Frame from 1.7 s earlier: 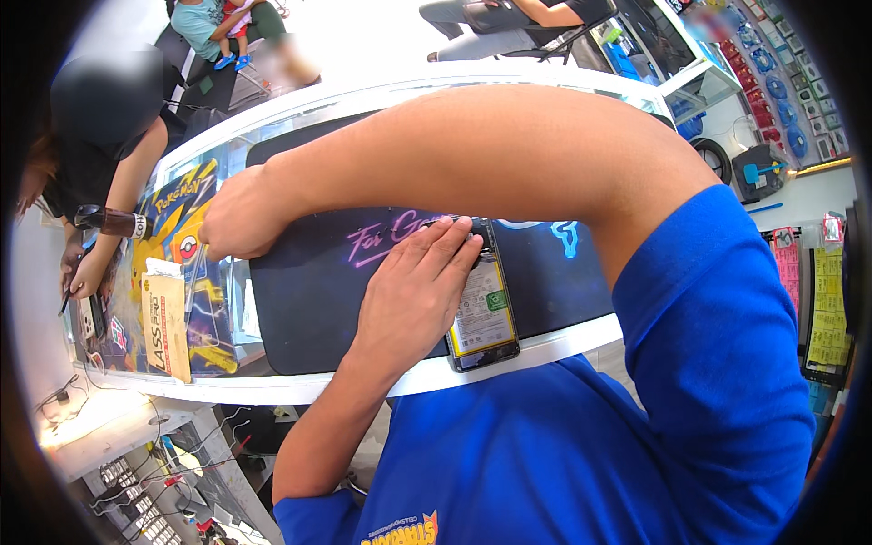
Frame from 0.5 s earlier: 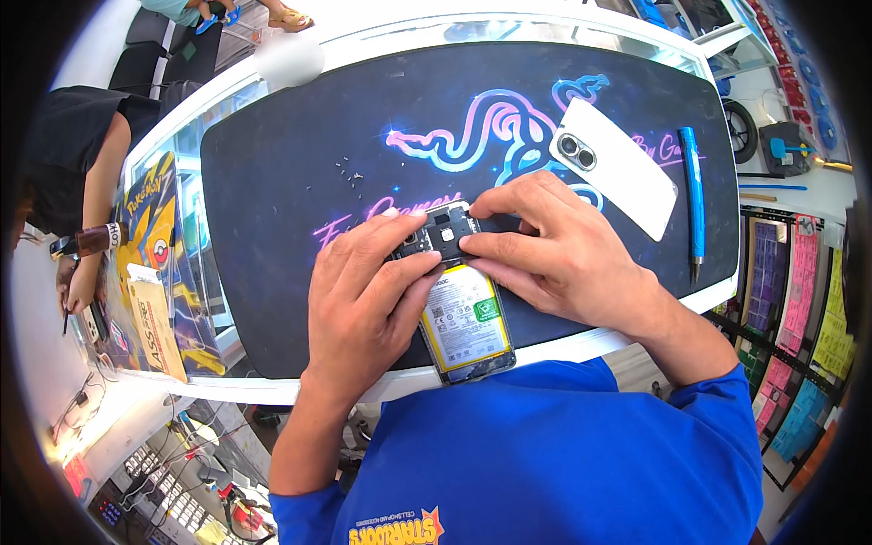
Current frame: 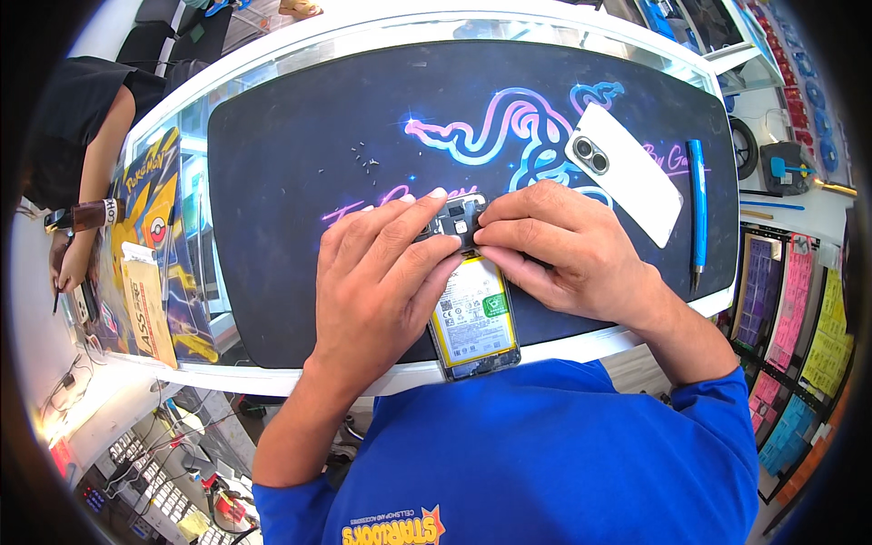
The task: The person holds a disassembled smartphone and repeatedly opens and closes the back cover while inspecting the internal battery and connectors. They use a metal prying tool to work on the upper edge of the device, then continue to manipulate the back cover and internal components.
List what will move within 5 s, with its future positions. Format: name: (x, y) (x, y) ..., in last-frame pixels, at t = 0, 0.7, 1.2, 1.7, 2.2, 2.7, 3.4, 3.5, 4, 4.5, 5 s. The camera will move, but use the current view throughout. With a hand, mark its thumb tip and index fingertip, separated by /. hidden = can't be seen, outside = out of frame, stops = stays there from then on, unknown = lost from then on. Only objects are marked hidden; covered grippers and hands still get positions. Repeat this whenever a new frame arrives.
black motherboard cover plate: (450, 226) (450, 232) (438, 240) (440, 243) (441, 242) (449, 249) hidden hidden hidden hidden (441, 241)
left hand: (450, 263)/(445, 235) (443, 261)/(434, 246) (449, 269)/(433, 222) (450, 271)/(435, 219) (440, 270)/(433, 215) (421, 264)/(437, 206) (423, 276)/(429, 237) (423, 276)/(429, 236) (431, 261)/(423, 232) (432, 260)/(428, 228) (435, 259)/(441, 214)
right hand: (493, 257)/(483, 233) (490, 260)/(463, 204) (492, 259)/(456, 204) (492, 257)/(460, 208) (491, 259)/(461, 211) (478, 249)/(475, 219) (475, 264)/(459, 209) (475, 265)/(460, 209) (477, 258)/(459, 206) (478, 257)/(460, 209) (475, 254)/(479, 220)

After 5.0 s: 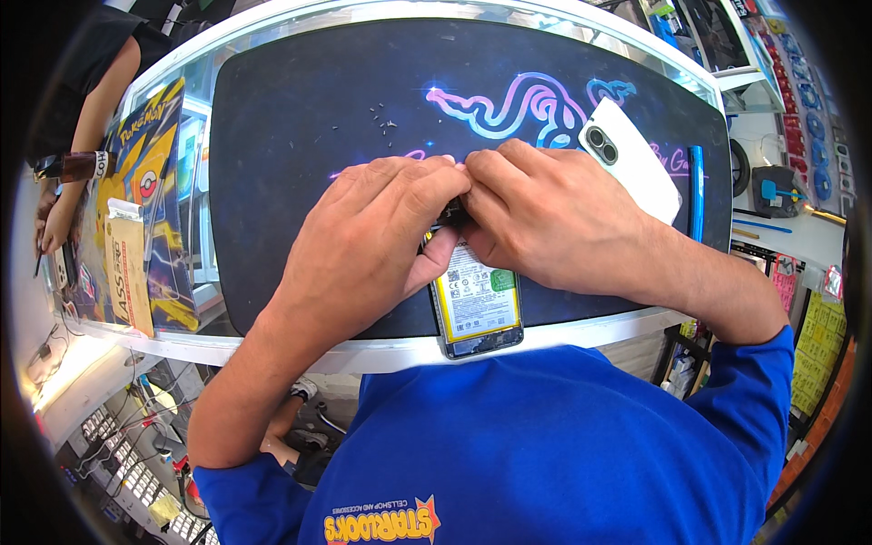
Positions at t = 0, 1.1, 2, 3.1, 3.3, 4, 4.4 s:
opened smartphone with exposed battery: (473, 264) (470, 260) (475, 264) (475, 256) (477, 254) (481, 245) (481, 246)
black motherboard cover plate: (451, 213) (463, 196) hidden (470, 194) stops
left hand: (443, 231)/(459, 181) (432, 226)/(448, 191) (458, 218)/(471, 191) (452, 231)/(450, 217) (448, 229)/(445, 218) (452, 228)/(446, 228) (450, 224)/(446, 227)
right hand: (483, 230)/(491, 195) (505, 227)/(478, 174) (498, 224)/(477, 180) (535, 259)/(529, 225) (527, 249)/(524, 222) (538, 237)/(526, 215) (537, 225)/(526, 205)

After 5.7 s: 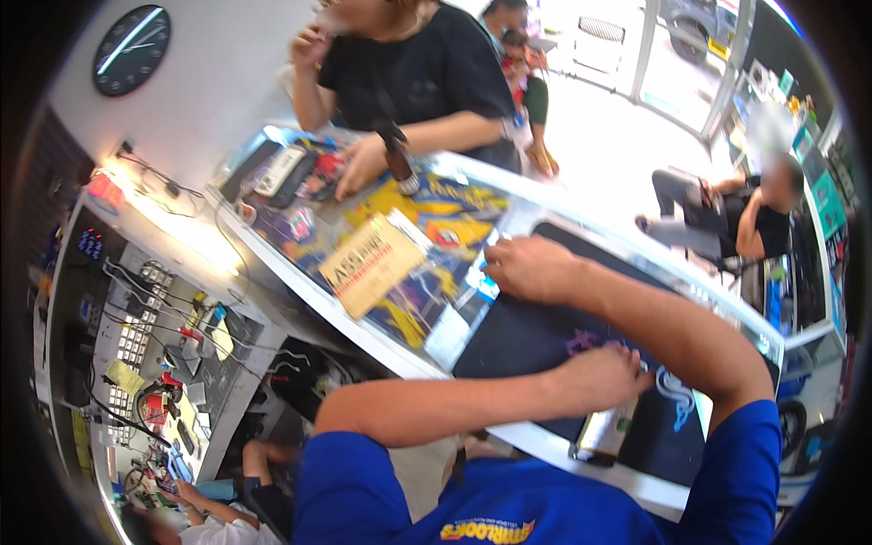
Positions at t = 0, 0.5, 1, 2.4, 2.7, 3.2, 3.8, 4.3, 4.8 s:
metal prying tool: hidden hidden (714, 388) (697, 363) (714, 380) (699, 414) (688, 402) (695, 392) (685, 402)
left hand: (625, 386)/(631, 375) (614, 387)/(626, 372) (608, 386)/(617, 374) (611, 385)/(620, 373) (610, 384)/(618, 373) (608, 381)/(615, 377) (610, 386)/(619, 374) stops
right hand: (500, 279)/(498, 275) (530, 274)/(521, 248) (712, 387)/(701, 367) (692, 355)/(689, 357) (726, 365)/(722, 336) (714, 408)/(705, 387) (665, 387)/(649, 385) (660, 384)/(646, 389) (650, 388)/(645, 386)

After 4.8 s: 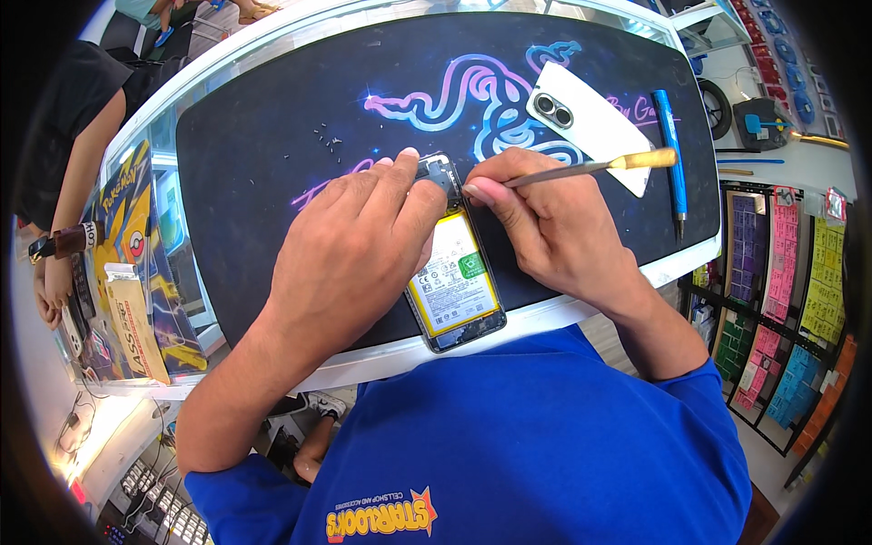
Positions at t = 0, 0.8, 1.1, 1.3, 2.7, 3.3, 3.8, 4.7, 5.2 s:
metal prying tool: (567, 172) (567, 144) (575, 171) (572, 150) (564, 139) (570, 143) (564, 141) (506, 188) (512, 184)
right hand: (480, 186)/(475, 184) (494, 164)/(476, 177) (490, 175)/(476, 182) (497, 166)/(478, 179) (489, 157)/(472, 177) (491, 160)/(478, 177) (491, 158)/(476, 175) (474, 215)/(502, 197) (472, 215)/(510, 202)

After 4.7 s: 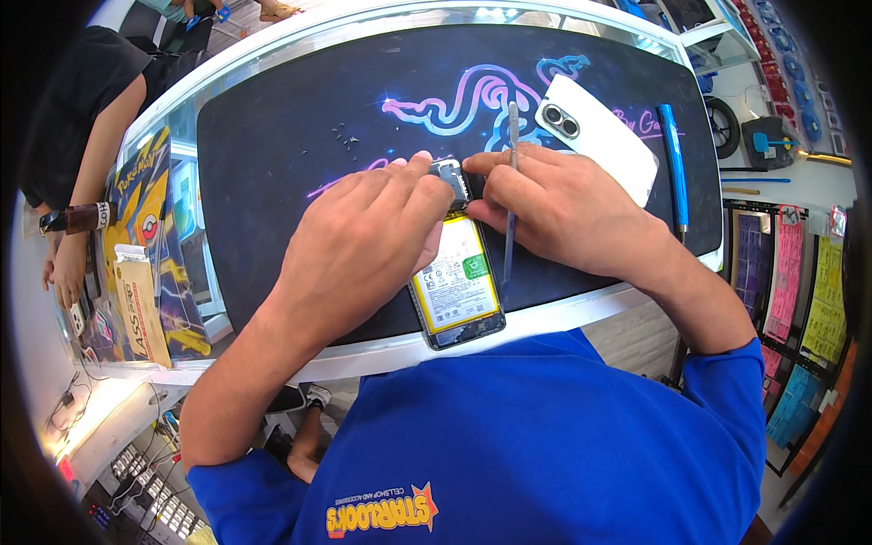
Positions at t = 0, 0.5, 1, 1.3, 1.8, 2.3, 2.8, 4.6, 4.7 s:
black motherboard cover plate: (448, 183) (446, 180) (457, 193) (434, 190) (437, 193) (432, 195) (457, 194) hidden hidden
left hand: (423, 214)/(425, 203) (428, 221)/(433, 191) (433, 216)/(453, 154) (424, 227)/(440, 141) (424, 232)/(439, 144) (420, 238)/(430, 146) (436, 213)/(459, 136) (445, 216)/(472, 139) (446, 209)/(474, 136)

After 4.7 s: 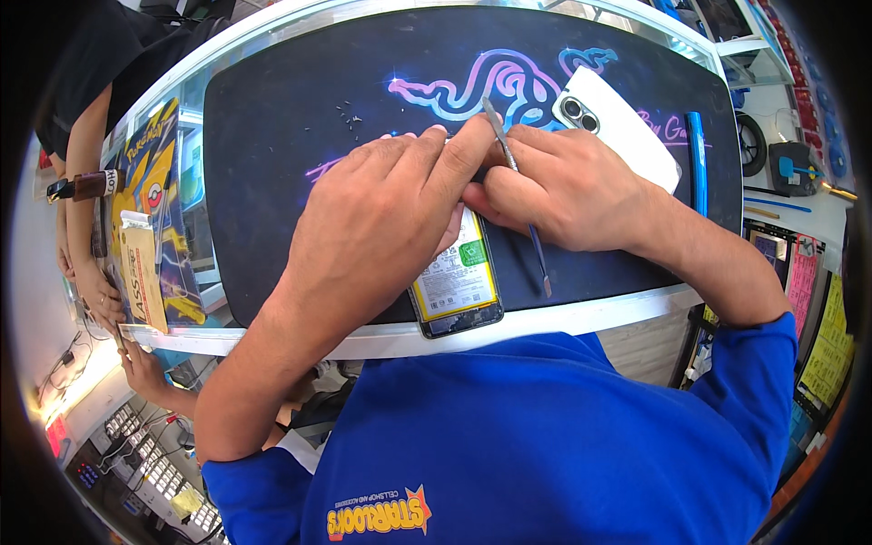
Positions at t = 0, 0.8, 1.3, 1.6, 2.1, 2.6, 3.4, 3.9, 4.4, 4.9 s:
metal prying tool: (522, 193) (520, 192) (520, 193) (524, 193) (567, 167) (588, 141) (567, 106) (568, 114) (578, 133) (562, 117)
opened smartphone with exposed battery: (451, 247) (449, 247) (444, 240) (447, 240) (448, 239) stops
left hand: (449, 198)/(483, 124) (444, 191)/(489, 121) (431, 203)/(464, 120) (442, 202)/(475, 126) (430, 207)/(436, 178) (421, 212)/(426, 194) (434, 209)/(432, 190) (434, 210)/(430, 194) (431, 208)/(430, 191) (429, 203)/(427, 192)
right hand: (491, 208)/(503, 189) (488, 205)/(501, 189) (495, 206)/(496, 188) (487, 204)/(517, 195) (506, 187)/(539, 161) (526, 137)/(502, 129) (489, 116)/(477, 127) (506, 118)/(484, 137) (484, 140)/(472, 143) (510, 109)/(485, 137)

